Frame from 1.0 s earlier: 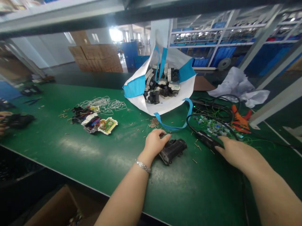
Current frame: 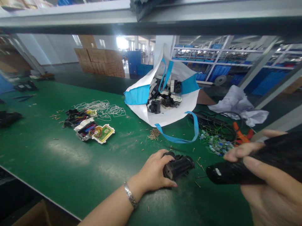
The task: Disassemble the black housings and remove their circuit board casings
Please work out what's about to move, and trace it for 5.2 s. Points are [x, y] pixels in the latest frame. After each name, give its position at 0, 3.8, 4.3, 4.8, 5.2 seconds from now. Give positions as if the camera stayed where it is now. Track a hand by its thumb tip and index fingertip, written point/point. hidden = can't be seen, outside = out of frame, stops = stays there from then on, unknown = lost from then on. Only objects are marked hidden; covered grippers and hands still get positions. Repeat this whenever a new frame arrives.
black electric screwdriver: [257, 168] hidden hidden [216, 140] [257, 122]

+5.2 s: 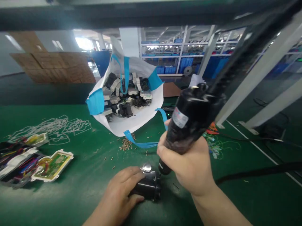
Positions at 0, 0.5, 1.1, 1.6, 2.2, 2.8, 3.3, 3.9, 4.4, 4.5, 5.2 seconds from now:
black housing with white circuit board casing: [147, 185] [149, 188] [147, 183] [128, 166] [127, 164] [129, 163] [129, 167] [117, 164] [109, 168] [104, 167] [108, 169]
black electric screwdriver: [186, 126] [163, 132] [196, 130] [199, 157] [210, 166] stops
thin white rubber gasket: hidden hidden hidden hidden hidden hidden [142, 165] [152, 161] [138, 166] [137, 169] [129, 192]
left hand: [143, 191]/[146, 175] [145, 193]/[148, 177] [137, 190]/[144, 175] [133, 175]/[133, 160] [130, 171]/[133, 158] [125, 164]/[130, 160] [119, 159]/[129, 158] [114, 163]/[117, 154] [108, 166]/[109, 158] [124, 180]/[131, 173] [117, 195]/[113, 205]
right hand: [161, 145]/[164, 130] [153, 154]/[157, 140] [173, 147]/[183, 137] [200, 162]/[195, 151] [135, 176]/[133, 174] [136, 176]/[135, 179] [153, 148]/[157, 152] [157, 151]/[159, 146] [137, 169]/[133, 159] [136, 170]/[134, 159] [135, 182]/[127, 175]

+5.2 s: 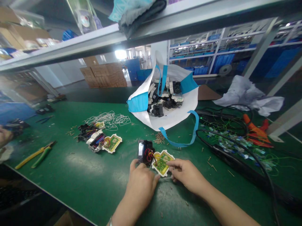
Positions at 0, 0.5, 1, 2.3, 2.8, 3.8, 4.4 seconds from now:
black housing with white circuit board casing: [149, 155] [149, 154] [149, 153] [148, 147] [157, 158] [159, 158] [154, 174]
thin white rubber gasket: [166, 177] hidden hidden [168, 169] [168, 170] [169, 174] [200, 140]
left hand: [157, 175]/[154, 182] [162, 176]/[152, 168] [166, 173]/[154, 166] [162, 159]/[159, 160] [163, 152]/[157, 159] [159, 145]/[155, 154] [150, 196]/[148, 197]
right hand: [171, 171]/[163, 164] [171, 171]/[171, 172] [170, 172]/[172, 171] [171, 162]/[173, 162] [167, 171]/[167, 171] [171, 180]/[171, 183] [191, 143]/[187, 149]

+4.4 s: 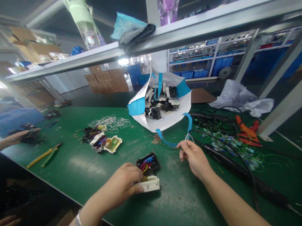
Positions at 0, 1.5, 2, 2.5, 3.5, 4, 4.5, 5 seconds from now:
black housing with white circuit board casing: [149, 169] [121, 151] stops
black housing with white circuit board casing: hidden hidden hidden [161, 108] [187, 175] [187, 178] [185, 181] [180, 179]
blue seal with green wire: hidden hidden hidden hidden [197, 158] [201, 160] [202, 156] outside
left hand: [144, 187]/[142, 188] [158, 121]/[156, 110] unknown
right hand: [180, 141]/[178, 147] [217, 154]/[216, 148] unknown

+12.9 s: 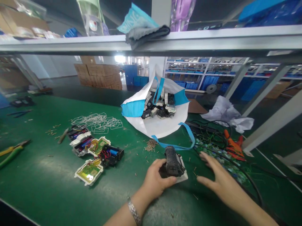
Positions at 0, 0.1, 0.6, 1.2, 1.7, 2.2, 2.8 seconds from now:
black housing with white circuit board casing: [174, 164] [175, 166] [175, 179] [167, 172] [169, 169] [174, 174] [173, 174]
left hand: [178, 179]/[172, 163] [179, 183]/[174, 164] [178, 177]/[175, 168] [168, 164]/[165, 162] [168, 164]/[167, 159] [172, 173]/[173, 162] [172, 170]/[173, 162]
right hand: [199, 173]/[202, 152] [186, 184]/[186, 153] [184, 189]/[179, 164] [185, 184]/[183, 160] [177, 192]/[182, 160] [187, 169]/[183, 161] [186, 174]/[182, 172]

